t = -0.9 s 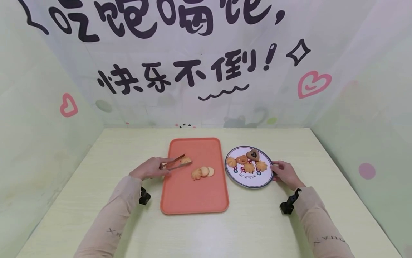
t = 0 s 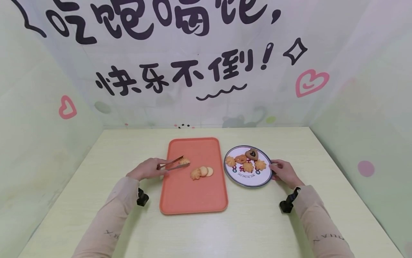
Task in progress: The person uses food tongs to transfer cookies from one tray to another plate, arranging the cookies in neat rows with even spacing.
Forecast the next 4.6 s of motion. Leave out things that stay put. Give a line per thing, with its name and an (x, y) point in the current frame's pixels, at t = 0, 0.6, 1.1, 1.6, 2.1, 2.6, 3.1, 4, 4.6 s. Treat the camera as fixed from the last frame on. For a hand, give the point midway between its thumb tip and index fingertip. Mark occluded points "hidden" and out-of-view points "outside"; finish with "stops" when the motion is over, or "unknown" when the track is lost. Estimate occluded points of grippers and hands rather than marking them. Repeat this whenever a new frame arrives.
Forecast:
metal food tongs: (173, 165) (173, 163) (182, 161) (208, 162) (225, 169) (225, 171) (225, 171) (225, 170) (220, 164)
golden flower-shaped cookie: (184, 161) (185, 160) (197, 156) (222, 161) (238, 168) stops
left hand: (171, 168) (170, 166) (181, 163) (207, 165) (224, 171) (224, 173) (224, 173) (224, 173) (218, 168)

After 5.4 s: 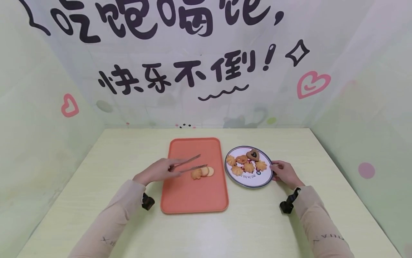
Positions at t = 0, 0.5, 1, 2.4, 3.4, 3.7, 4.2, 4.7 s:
metal food tongs: (187, 166) (181, 178) (182, 178) (208, 168) (248, 172) (253, 173) stops
golden flower-shaped cookie: (196, 174) (196, 174) (196, 173) (225, 163) (260, 171) (264, 172) stops
left hand: (185, 168) (180, 182) (180, 181) (208, 171) (247, 176) (252, 176) stops

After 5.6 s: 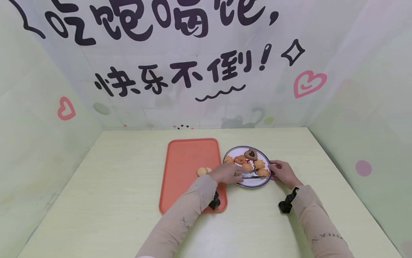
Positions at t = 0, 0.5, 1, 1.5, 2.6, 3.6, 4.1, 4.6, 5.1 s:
metal food tongs: (250, 174) (249, 174) (225, 162) (199, 162) (190, 176) (196, 168) (225, 170) (241, 176) (242, 178)
pale round cookie: (202, 172) (202, 172) (202, 172) (202, 172) (201, 172) (209, 164) (237, 168) (253, 174) (253, 176)
left hand: (248, 177) (247, 176) (226, 165) (199, 164) (188, 179) (196, 172) (224, 173) (240, 178) (242, 181)

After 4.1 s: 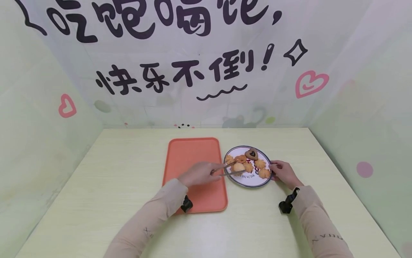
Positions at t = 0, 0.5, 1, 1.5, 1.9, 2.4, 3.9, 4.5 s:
metal food tongs: (226, 170) (242, 176) (243, 178) (244, 178) (242, 175) (225, 160) (194, 175) (194, 175)
pale round cookie: (238, 168) (253, 174) (254, 176) stops
left hand: (225, 173) (241, 178) (243, 181) (243, 181) (242, 178) (224, 162) (193, 177) (193, 177)

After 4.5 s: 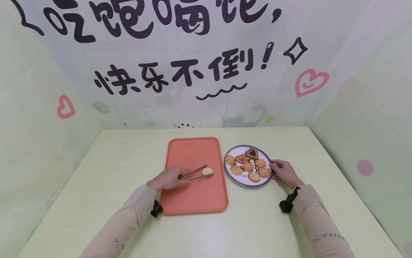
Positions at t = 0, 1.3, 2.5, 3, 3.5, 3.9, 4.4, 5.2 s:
metal food tongs: (194, 175) (213, 172) (232, 179) (231, 176) (232, 178) (233, 178) (232, 178) (231, 176)
pale round cookie: (207, 171) (227, 169) (243, 179) stops
left hand: (193, 177) (211, 175) (229, 181) (229, 179) (230, 180) (231, 180) (230, 180) (228, 178)

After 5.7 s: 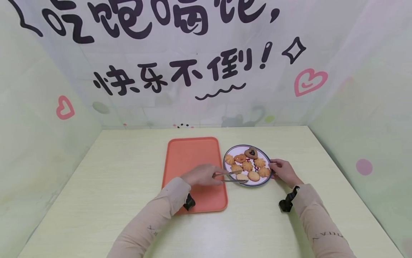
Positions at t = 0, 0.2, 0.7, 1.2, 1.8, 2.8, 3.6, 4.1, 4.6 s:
metal food tongs: (229, 177) (224, 173) (193, 165) (159, 159) (143, 165) (143, 175) stops
left hand: (227, 179) (223, 176) (192, 168) (160, 162) (143, 167) (144, 172) stops

